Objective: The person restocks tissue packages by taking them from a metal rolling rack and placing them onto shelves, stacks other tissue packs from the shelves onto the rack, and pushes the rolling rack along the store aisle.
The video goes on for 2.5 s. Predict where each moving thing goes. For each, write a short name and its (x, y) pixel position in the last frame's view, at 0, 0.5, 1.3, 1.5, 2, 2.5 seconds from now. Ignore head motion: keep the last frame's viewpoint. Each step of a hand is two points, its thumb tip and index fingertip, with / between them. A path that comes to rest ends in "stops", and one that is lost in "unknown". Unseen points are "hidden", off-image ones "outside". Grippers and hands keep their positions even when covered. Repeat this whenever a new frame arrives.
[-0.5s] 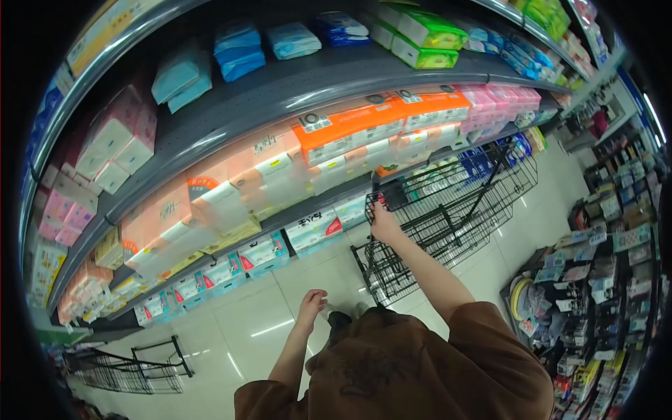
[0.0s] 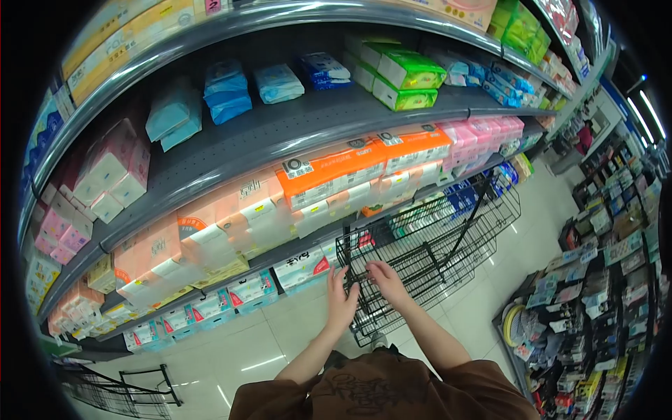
black wire rolling rack: (428, 250) (437, 249) (443, 245) (444, 247) (449, 245) (451, 235)
large orange tissue pack: (413, 146) (413, 146) (412, 144) (418, 147) (446, 179) (447, 238)
left hand: (356, 286)/(347, 271) (364, 283)/(367, 272) (365, 285)/(361, 272) (364, 285)/(364, 275) (362, 280)/(362, 271) (426, 289)/(409, 289)
right hand: (372, 266)/(369, 262) (427, 147)/(414, 165) (421, 139)/(415, 155) (428, 144)/(425, 157) (475, 214)/(469, 235) (483, 286)/(484, 303)

